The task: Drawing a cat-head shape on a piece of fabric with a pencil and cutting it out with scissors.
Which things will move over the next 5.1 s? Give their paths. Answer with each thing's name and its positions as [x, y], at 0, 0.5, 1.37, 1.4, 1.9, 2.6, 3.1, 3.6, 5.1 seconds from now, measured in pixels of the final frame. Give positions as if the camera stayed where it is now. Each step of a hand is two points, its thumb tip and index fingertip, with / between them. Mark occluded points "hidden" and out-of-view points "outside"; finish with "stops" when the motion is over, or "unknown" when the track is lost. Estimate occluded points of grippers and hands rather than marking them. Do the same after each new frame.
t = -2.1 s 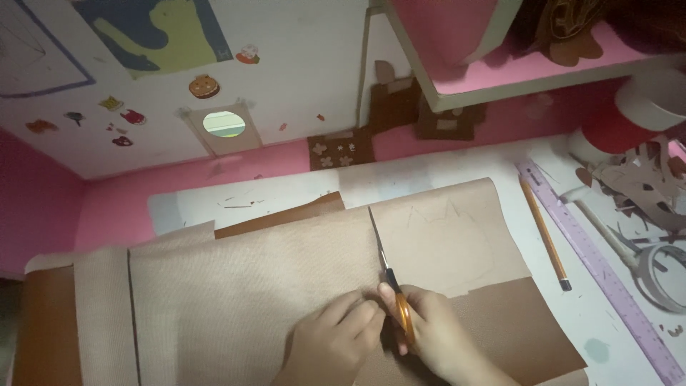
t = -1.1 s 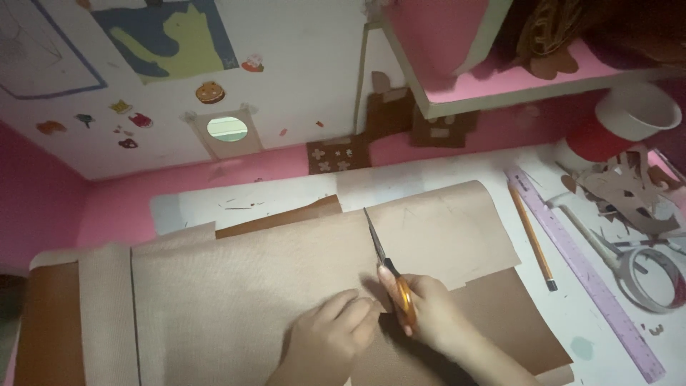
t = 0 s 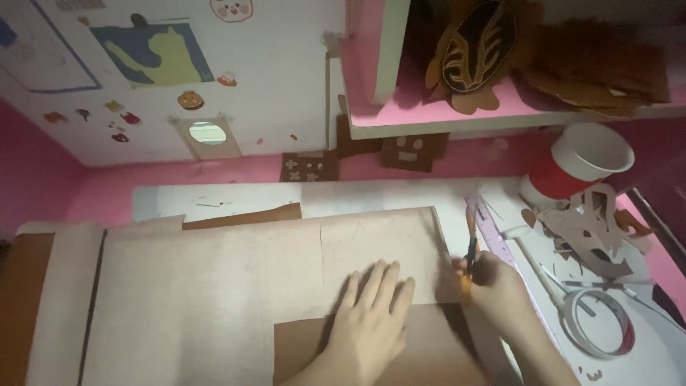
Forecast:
orange-and-black-handled scissors: [471, 257] [520, 247] [485, 220] [484, 220] [473, 219] [459, 217] [454, 216] [441, 217] [396, 219]
left hand: [401, 331]/[408, 285] [400, 295]/[414, 277] [415, 310]/[418, 277] stops
right hand: [450, 275]/[458, 272] [525, 249]/[540, 267] [505, 229]/[531, 229] [515, 227]/[540, 227] unknown

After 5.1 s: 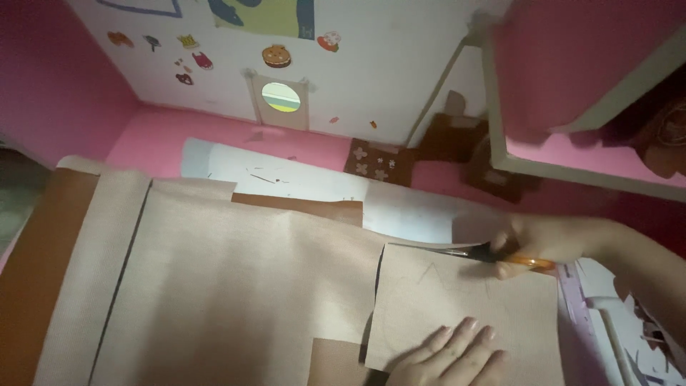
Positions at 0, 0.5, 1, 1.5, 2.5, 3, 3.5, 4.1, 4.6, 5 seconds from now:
orange-and-black-handled scissors: [478, 253] [459, 250] [451, 249] [466, 250] outside outside outside outside outside outside
beige fabric piece with cat-head outline: [464, 321] [466, 321] [465, 322] [464, 320] [460, 345] [462, 351] [410, 336] [414, 318] [412, 318] [406, 318]
left hand: [494, 381]/[502, 353] [494, 382]/[503, 356] [495, 384]/[502, 355] [493, 383]/[501, 357] [435, 349]/[408, 259] [422, 350]/[410, 287] [392, 368]/[389, 302] [365, 307]/[374, 278] [361, 307]/[370, 277] [352, 288]/[368, 273]
right hand: [489, 278]/[517, 276] [474, 271]/[492, 278] [463, 272]/[492, 266] [483, 272]/[484, 266] outside outside [531, 385]/[520, 371] [468, 372]/outside [470, 374]/outside [472, 372]/outside

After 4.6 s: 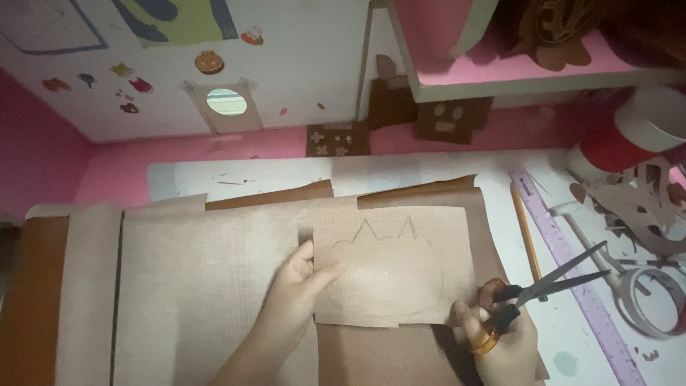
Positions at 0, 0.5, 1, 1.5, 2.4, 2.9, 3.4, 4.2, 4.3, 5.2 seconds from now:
orange-and-black-handled scissors: [521, 299] [520, 301] [531, 306] [559, 283] [610, 301] [548, 320] [480, 343] [471, 332] [469, 328] [470, 338]
beige fabric piece with cat-head outline: [392, 267] [387, 268] [396, 262] [388, 255] [408, 319] [405, 308] [401, 304] [398, 304] [398, 303] [396, 314]
left hand: [342, 268]/[346, 241] [328, 252]/[341, 237] [334, 259]/[341, 234] [360, 286]/[368, 270] [366, 319]/[385, 296] [381, 273]/[375, 264] [369, 271]/[372, 269] [378, 282]/[372, 274] [377, 280]/[369, 272] [376, 290]/[373, 282]
right hand: [456, 301]/[482, 317] [459, 300]/[481, 309] [464, 297]/[495, 319] [481, 273]/[505, 275] [497, 303]/[525, 305] [502, 365]/[499, 360] outside/[473, 364] [500, 379]/[472, 366] [493, 376]/[468, 362] [475, 373]/outside

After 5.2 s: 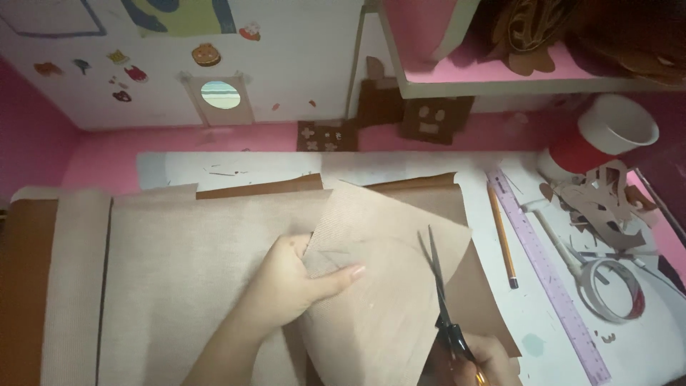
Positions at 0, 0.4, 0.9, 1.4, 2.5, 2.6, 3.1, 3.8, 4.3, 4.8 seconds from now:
orange-and-black-handled scissors: [445, 316] [444, 318] [443, 288] hidden [436, 278] [439, 276] [440, 284] [440, 289] [442, 286] [440, 295]
beige fabric piece with cat-head outline: [377, 292] [376, 294] [370, 265] [370, 212] [373, 220] [374, 220] [365, 219] [364, 229] [365, 237] [360, 238]
left hand: [360, 269]/[357, 264] [359, 274]/[359, 267] [300, 214]/[326, 206] [315, 224]/[355, 223] [330, 238]/[298, 177] [331, 242]/[301, 180] [322, 236]/[287, 179] [324, 239]/[290, 175] [334, 243]/[323, 218] [328, 239]/[322, 219]
right hand: [448, 348]/[451, 359] [470, 357]/[453, 355] [465, 326]/[470, 323] unknown

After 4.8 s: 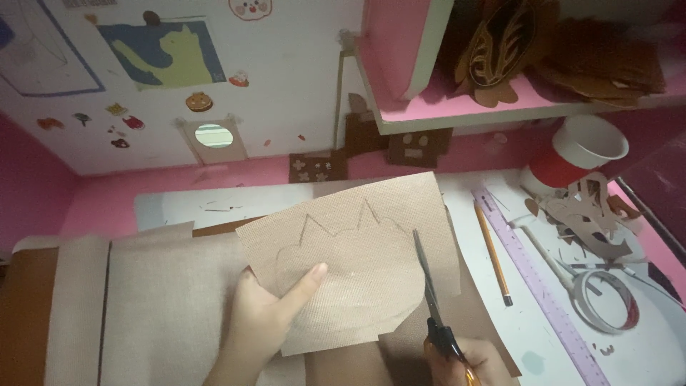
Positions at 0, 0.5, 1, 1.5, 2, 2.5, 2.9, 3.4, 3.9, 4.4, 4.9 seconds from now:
orange-and-black-handled scissors: [435, 316] [437, 315] [422, 297] [403, 313] [405, 310] [406, 311] [409, 311] [415, 309] [419, 310] [408, 315] [414, 315]
beige fabric piece with cat-head outline: [352, 266] [356, 273] [353, 246] [331, 256] [323, 275] [323, 274] [326, 273] [333, 272] [337, 274] [326, 268] [331, 272]
left hand: [321, 269]/[315, 249] [324, 276]/[317, 255] [221, 279]/[294, 225] [347, 289]/[330, 259] [360, 311]/[356, 301] [360, 299]/[323, 278] [358, 301]/[312, 273] [362, 304]/[329, 273] [365, 311]/[328, 277] [346, 287]/[288, 249] [350, 293]/[302, 256]
right hand: [411, 376]/[447, 380] [437, 357]/[445, 373] [414, 335]/[426, 377] [397, 345]/[396, 354] [414, 354]/[407, 354] [411, 340]/[402, 351] [407, 347]/[406, 355] [408, 336]/[429, 370] [410, 340]/[426, 371] [396, 353]/[439, 378] [411, 348]/[428, 375]

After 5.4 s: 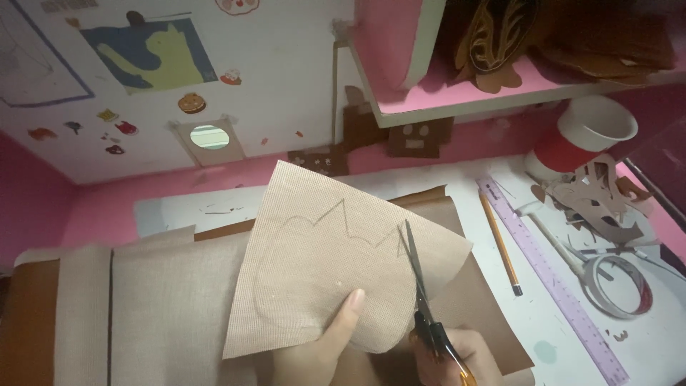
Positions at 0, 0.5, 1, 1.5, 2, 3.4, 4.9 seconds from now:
orange-and-black-handled scissors: [423, 309] [425, 314] [423, 328] [425, 341] [435, 357] hidden hidden
beige fabric piece with cat-head outline: [338, 269] [334, 252] [328, 240] [330, 241] [341, 251] [362, 256] [379, 279]
left hand: [359, 296]/[305, 255] [344, 288]/[298, 245] [333, 282]/[311, 255] [326, 279]/[293, 246] [325, 281]/[267, 213] [350, 278]/[307, 216] [389, 313]/[353, 276]
right hand: [416, 342]/[415, 347] [417, 365]/[461, 376] [424, 373]/[465, 376] [431, 381]/outside outside unknown

